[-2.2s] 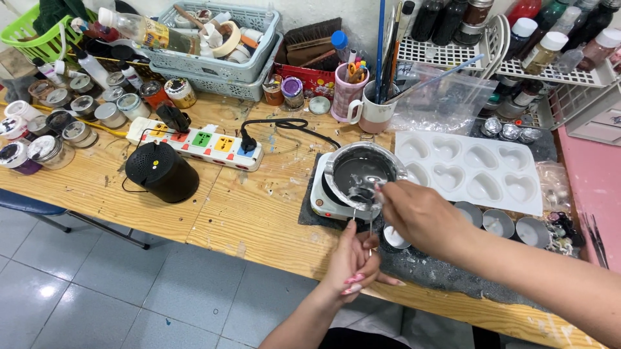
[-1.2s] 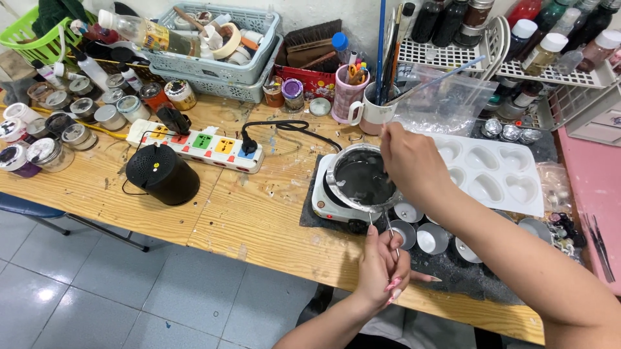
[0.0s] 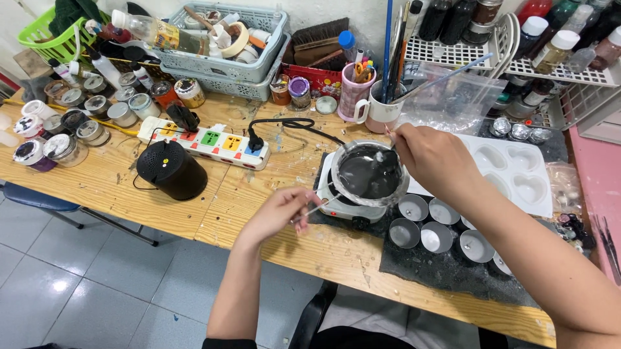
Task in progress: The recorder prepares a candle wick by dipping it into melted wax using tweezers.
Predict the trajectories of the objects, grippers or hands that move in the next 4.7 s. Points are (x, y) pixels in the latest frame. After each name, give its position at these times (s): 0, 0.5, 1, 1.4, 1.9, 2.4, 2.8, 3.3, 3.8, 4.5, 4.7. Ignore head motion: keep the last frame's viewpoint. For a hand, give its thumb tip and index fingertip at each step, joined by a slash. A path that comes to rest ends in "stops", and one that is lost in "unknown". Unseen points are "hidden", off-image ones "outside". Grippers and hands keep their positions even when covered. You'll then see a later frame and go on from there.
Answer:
metal stirring spoon: (391, 159) (361, 164) (360, 194) (379, 153) (346, 162) (342, 194) (364, 199) (390, 186) (376, 159) (380, 151) (387, 164)
left hand: (308, 194)/(320, 204) (306, 181)/(314, 179) (304, 174)/(309, 176) (312, 175)/(308, 171) (316, 183)/(310, 170) (315, 173)/(309, 167) (312, 171)/(306, 167) (306, 169)/(301, 167) (319, 211)/(322, 209) (356, 210)/(370, 230) (362, 211)/(380, 229)
right hand: (393, 140)/(403, 139) (351, 140)/(355, 137) (377, 193)/(369, 188) (385, 140)/(390, 139) (348, 145)/(356, 143) (362, 192)/(355, 185) (394, 210)/(374, 209) (411, 198)/(403, 197) (394, 160)/(385, 154) (412, 153)/(393, 150) (416, 168)/(400, 163)

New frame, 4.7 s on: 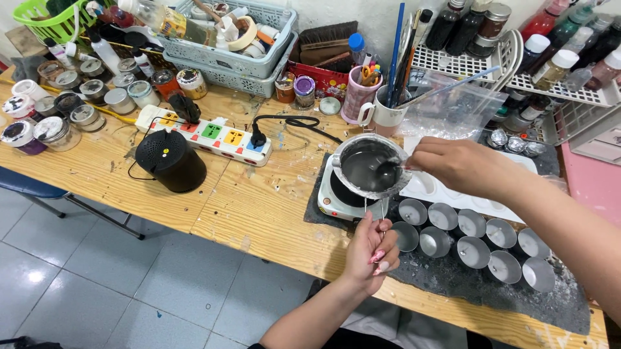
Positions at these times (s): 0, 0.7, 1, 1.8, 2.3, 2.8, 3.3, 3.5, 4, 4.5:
metal stirring spoon: (396, 167) (392, 152) (371, 149) (389, 163) (381, 156) (392, 176) (388, 158) (391, 173) (392, 167) (405, 156)
left hand: (366, 212)/(384, 230) (378, 215)/(408, 229) (378, 213)/(409, 228) (377, 212)/(406, 226) (378, 212)/(408, 227) (378, 212)/(409, 227) (379, 212)/(407, 227) (380, 211)/(410, 225) (380, 212)/(409, 226) (374, 210)/(405, 222)
right hand: (424, 172)/(409, 167) (392, 152)/(397, 146) (375, 136)/(378, 133) (415, 171)/(396, 164) (410, 167)/(389, 158) (408, 194)/(403, 182) (411, 173)/(397, 162) (405, 188)/(403, 178) (414, 181)/(400, 171) (418, 186)/(418, 174)

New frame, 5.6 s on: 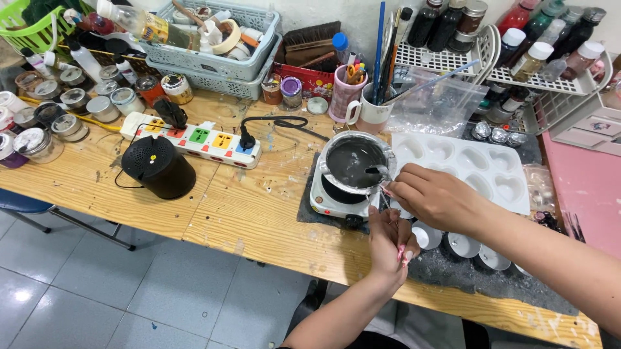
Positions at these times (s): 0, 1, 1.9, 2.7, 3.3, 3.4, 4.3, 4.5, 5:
metal stirring spoon: (380, 172) (386, 173) (396, 161) (400, 161) (393, 153) (387, 152) (386, 153) (396, 153) (387, 152)
right hand: (395, 200)/(393, 188) (396, 191)/(402, 183) (399, 164)/(404, 163) (408, 163)/(406, 161) (407, 145)/(402, 147) (397, 149)/(391, 150) (396, 149)/(388, 152) (405, 144)/(399, 152) (402, 146)/(393, 151)

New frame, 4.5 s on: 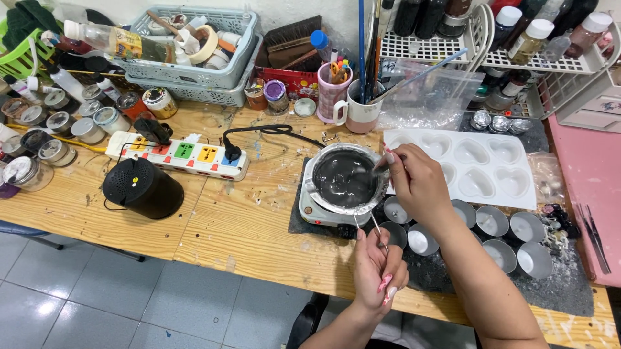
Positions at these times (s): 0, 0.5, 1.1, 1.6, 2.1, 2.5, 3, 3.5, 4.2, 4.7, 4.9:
left hand: (356, 231)/(386, 244) (357, 232)/(387, 245) (356, 231)/(386, 244) (357, 231)/(387, 244) (357, 230)/(388, 243) (357, 231)/(387, 244) (357, 232)/(388, 244) (367, 231)/(389, 245) (383, 228)/(384, 245) stops
right hand: (387, 156)/(382, 164) (383, 160)/(375, 164) (386, 159)/(380, 166) (388, 158)/(383, 165) (387, 157)/(384, 165) (381, 163)/(378, 165) (388, 169)/(385, 162) (402, 150)/(387, 161) (385, 164)/(376, 172) (404, 158)/(399, 158) (393, 169)/(389, 172)

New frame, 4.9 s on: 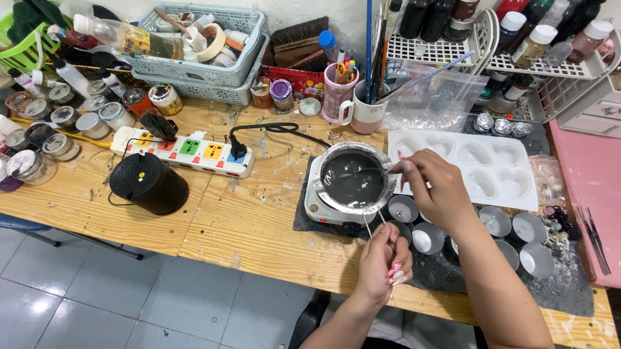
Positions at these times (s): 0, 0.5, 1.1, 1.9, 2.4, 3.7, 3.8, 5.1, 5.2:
metal stirring spoon: (389, 170) (384, 176) (386, 178) (385, 183) (383, 182) (384, 183) (379, 186) (369, 196) (375, 197)
right hand: (401, 167)/(397, 170) (419, 161)/(403, 171) (399, 179)/(392, 177) (398, 187)/(395, 183) (419, 168)/(406, 176) (396, 194)/(395, 185) (390, 194)/(387, 185) (390, 205)/(388, 197) (396, 207)/(394, 200)

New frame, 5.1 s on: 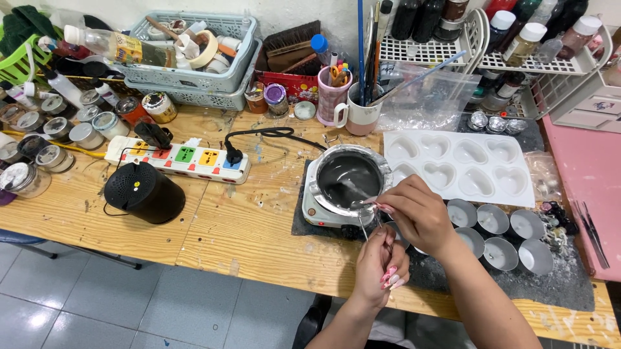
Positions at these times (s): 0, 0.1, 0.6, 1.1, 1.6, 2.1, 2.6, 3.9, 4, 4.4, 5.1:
metal stirring spoon: (361, 198) (367, 198) (370, 196) (365, 191) (370, 189) (376, 184) (379, 181) (368, 193) (365, 193) (379, 171) (349, 168)
left hand: (380, 228)/(391, 241) (380, 229)/(390, 242) (380, 228)/(390, 241) (379, 228)/(390, 241) (378, 230)/(389, 242) (379, 230)/(389, 243) (377, 230)/(388, 243) (379, 230)/(390, 243) (378, 230)/(390, 242) (356, 227)/(386, 238) (357, 225)/(381, 239)
right hand: (382, 206)/(380, 199) (388, 207)/(385, 201) (387, 198)/(385, 193) (385, 199)/(384, 192) (384, 200)/(384, 191) (390, 195)/(391, 190) (396, 193)/(398, 190) (387, 198)/(383, 182) (380, 199)/(375, 180) (384, 166)/(386, 165) (348, 132)/(358, 138)

